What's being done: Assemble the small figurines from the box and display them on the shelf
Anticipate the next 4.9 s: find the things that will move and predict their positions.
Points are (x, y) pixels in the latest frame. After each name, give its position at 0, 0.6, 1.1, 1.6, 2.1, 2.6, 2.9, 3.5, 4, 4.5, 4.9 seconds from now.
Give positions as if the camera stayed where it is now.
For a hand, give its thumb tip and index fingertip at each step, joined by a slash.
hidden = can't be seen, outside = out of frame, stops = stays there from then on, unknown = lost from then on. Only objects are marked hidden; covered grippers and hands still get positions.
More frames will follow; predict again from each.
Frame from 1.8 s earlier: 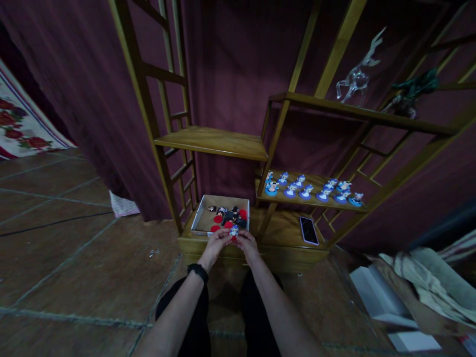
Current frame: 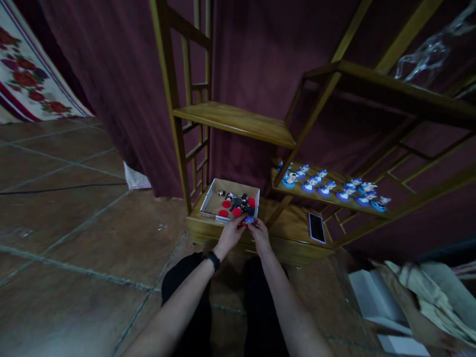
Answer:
blue and white figurine on red base: (249, 220) (245, 220) (251, 220) (261, 232) (269, 254) (273, 262) (277, 253) (281, 239) (280, 229) (301, 231) (307, 240)
left hand: (245, 227)/(249, 218) (243, 222)/(242, 220) (250, 223)/(248, 219) (255, 239)/(255, 232) (267, 262)/(264, 252) (264, 269)/(264, 259) (269, 258)/(269, 251) (274, 243)/(271, 236) (273, 238)/(270, 229) (301, 242)/(300, 234) (292, 256)/(304, 238)
right hand: (249, 224)/(250, 220) (250, 221)/(249, 221) (256, 220)/(255, 222) (270, 233)/(266, 235) (280, 255)/(275, 258) (289, 270)/(284, 271) (291, 259)/(285, 260) (294, 246)/(286, 243) (298, 238)/(289, 237) (307, 239)/(299, 234) (308, 247)/(305, 236)

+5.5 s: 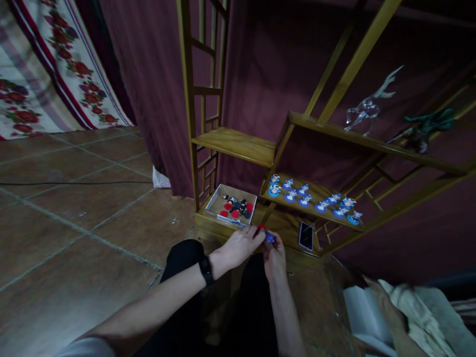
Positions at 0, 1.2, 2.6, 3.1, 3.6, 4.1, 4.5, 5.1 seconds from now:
blue and white figurine on red base: (268, 236) (248, 233) (249, 232) (252, 234) (248, 232) (247, 230) (251, 229) (251, 229)
left hand: (258, 243)/(266, 237) (246, 235)/(246, 234) (243, 240)/(247, 228) (242, 243)/(250, 231) (247, 236)/(250, 229) (245, 232)/(246, 230) stops
right hand: (266, 240)/(267, 235) (254, 232)/(251, 231) (248, 235)/(247, 230) (252, 235)/(250, 233) (253, 234)/(250, 231) (255, 233)/(252, 231) (259, 232)/(256, 230) (260, 233)/(258, 230)

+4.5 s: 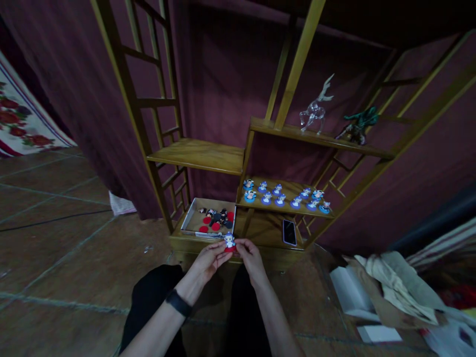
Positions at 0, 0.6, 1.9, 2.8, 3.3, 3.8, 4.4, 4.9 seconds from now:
blue and white figurine on red base: (230, 243) (230, 243) (218, 248) (218, 250) (216, 247) (215, 244) stops
left hand: (227, 247)/(228, 243) (227, 247)/(227, 243) (217, 254)/(218, 247) (209, 259)/(215, 248) (213, 250)/(216, 246) stops
right hand: (238, 245)/(235, 243) (239, 246)/(237, 243) (221, 250)/(221, 246) (219, 254)/(219, 246) (217, 250)/(218, 246) (219, 246)/(219, 246) stops

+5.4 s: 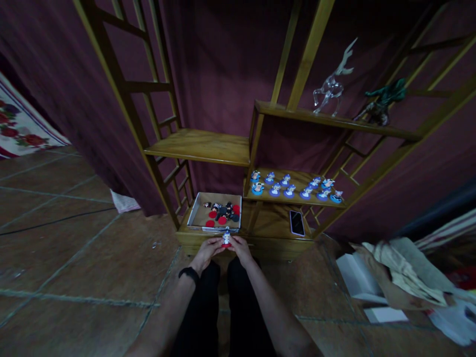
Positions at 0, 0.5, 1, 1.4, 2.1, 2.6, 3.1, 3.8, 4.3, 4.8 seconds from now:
blue and white figurine on red base: (226, 238) (227, 237) (228, 235) (229, 236) (230, 236) (229, 236) (236, 237) (236, 238) (229, 237) (225, 236)
left hand: (225, 242)/(226, 240) (227, 244)/(228, 238) (230, 246)/(226, 241) (231, 245)/(227, 239) (231, 244)/(233, 238) (232, 245)/(230, 239) (230, 251)/(235, 237) (227, 250)/(235, 238) (231, 246)/(232, 239) (224, 240)/(225, 237)

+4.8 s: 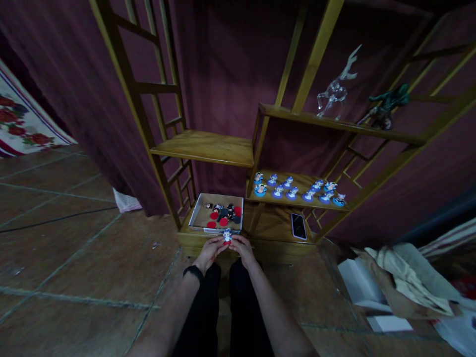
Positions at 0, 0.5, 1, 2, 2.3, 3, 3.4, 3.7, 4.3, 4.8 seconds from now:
blue and white figurine on red base: (227, 237) (225, 236) (226, 237) (233, 241) (247, 239) (310, 175) (303, 181) (303, 181) (302, 185) (302, 185)
left hand: (226, 241)/(227, 239) (224, 240)/(223, 237) (226, 243)/(224, 239) (228, 244)/(228, 237) (228, 240)/(228, 235) (228, 239)/(228, 235) (226, 238)/(226, 235) (227, 238)/(227, 235) (222, 239)/(222, 235) (210, 216)/(210, 213)
right hand: (232, 240)/(232, 238) (231, 239)/(229, 236) (231, 238)/(229, 237) (229, 245)/(230, 239) (245, 244)/(246, 238) (310, 179)/(310, 174) (303, 187)/(302, 182) (302, 185)/(303, 181) (312, 170)/(312, 164) (247, 227)/(243, 226)

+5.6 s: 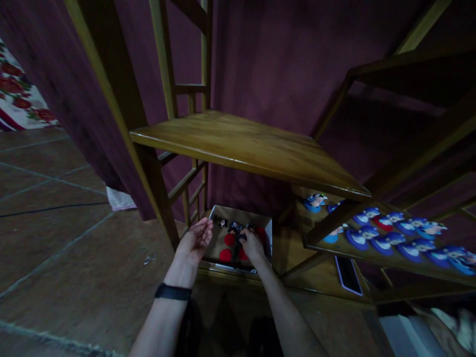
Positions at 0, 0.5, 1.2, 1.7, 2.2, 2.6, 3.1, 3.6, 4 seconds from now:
dark gray round base: (240, 237) (233, 233) (216, 222) (219, 223) (226, 229) (226, 227) (227, 229) (229, 231) (228, 233)
black and white figurine: hidden hidden (249, 232) (240, 232) (239, 225) (239, 225) (239, 226) (240, 228) (238, 231)
left hand: (207, 226)/(206, 220) (233, 234)/(231, 230) (211, 228)/(210, 224) (216, 229)/(214, 225) (226, 231)/(225, 228) (228, 230)/(227, 227) (230, 230)/(228, 230) (232, 231)/(230, 231) (231, 233)/(229, 234)
right hand: (242, 241)/(239, 236) (242, 232)/(238, 229) (251, 236)/(247, 234) (241, 243)/(241, 233) (238, 227)/(240, 221) (235, 228)/(239, 222) (237, 230)/(237, 224) (239, 233)/(238, 227) (237, 236)/(234, 230)

